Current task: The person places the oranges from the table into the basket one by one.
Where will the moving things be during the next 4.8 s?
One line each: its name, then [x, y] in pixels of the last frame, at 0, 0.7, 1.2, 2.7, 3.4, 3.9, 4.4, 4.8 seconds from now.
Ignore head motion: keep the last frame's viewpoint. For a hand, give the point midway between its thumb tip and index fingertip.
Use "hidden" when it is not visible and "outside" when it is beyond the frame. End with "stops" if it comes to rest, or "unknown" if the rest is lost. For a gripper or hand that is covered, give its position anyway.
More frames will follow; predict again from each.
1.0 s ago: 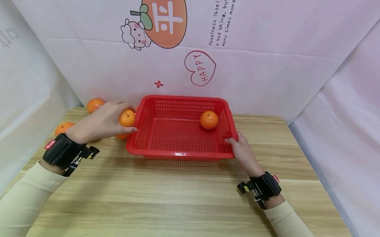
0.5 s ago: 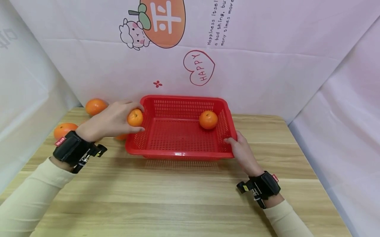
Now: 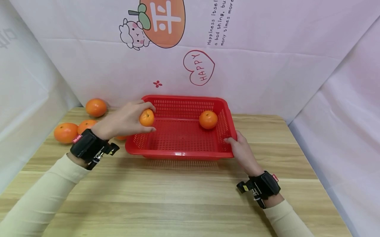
orange: [147, 118] [159, 120] [165, 117] [200, 125] [212, 133] [215, 137] [216, 138] [216, 139]
left hand: [158, 123] [170, 125] [175, 122] [209, 131] [219, 138] [222, 141] stops

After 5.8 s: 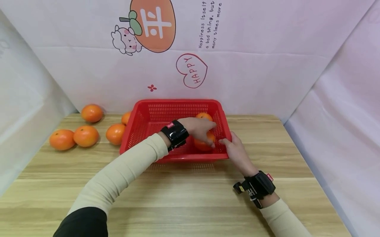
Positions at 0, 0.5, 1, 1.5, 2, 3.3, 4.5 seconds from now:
left hand: [218, 139] [211, 134] [198, 128] [186, 122] [169, 113] [125, 119] [128, 134]

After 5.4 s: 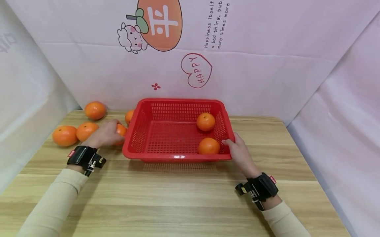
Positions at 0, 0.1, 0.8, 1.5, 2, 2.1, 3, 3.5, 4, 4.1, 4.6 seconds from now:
orange: [119, 132] [119, 132] [118, 128] [117, 122] [116, 119] [115, 119] [126, 114] [139, 112] [148, 112] [150, 112] [158, 112]
left hand: [128, 133] [128, 133] [127, 129] [126, 124] [125, 120] [126, 119] [137, 116] [148, 115] [157, 116] [160, 115] [167, 117]

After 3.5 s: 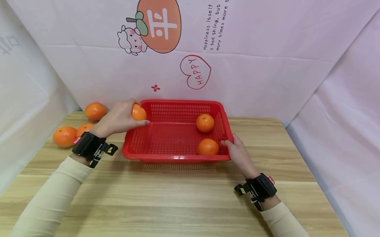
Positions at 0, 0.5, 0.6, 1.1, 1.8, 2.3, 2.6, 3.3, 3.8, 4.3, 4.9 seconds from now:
orange: [138, 113] [148, 113] [150, 113] [158, 113] [173, 116] [183, 120] [186, 123] [188, 123] stops
left hand: [148, 116] [157, 117] [159, 116] [166, 118] [182, 120] [192, 123] [194, 124] [196, 123] stops

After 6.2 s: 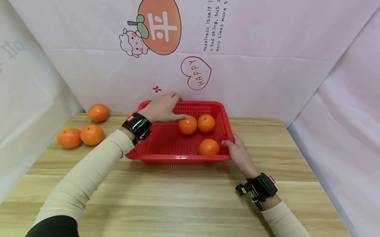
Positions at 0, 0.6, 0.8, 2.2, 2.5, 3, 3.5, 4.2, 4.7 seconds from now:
orange: [132, 119] [132, 119] [132, 119] [132, 119] [132, 119] [134, 114] hidden hidden [130, 111]
left hand: [188, 110] [163, 94] [153, 92] [139, 110] [140, 113] [144, 112] [148, 113] [147, 112] [140, 113]

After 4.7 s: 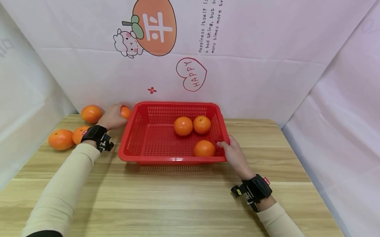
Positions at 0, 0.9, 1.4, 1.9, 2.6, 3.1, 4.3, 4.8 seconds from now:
orange: [125, 113] [118, 103] [134, 103] [150, 109] [168, 119] [177, 126] [186, 138] [185, 143]
left hand: [135, 114] [129, 105] [144, 105] [160, 112] [179, 123] [187, 130] [195, 143] [192, 148]

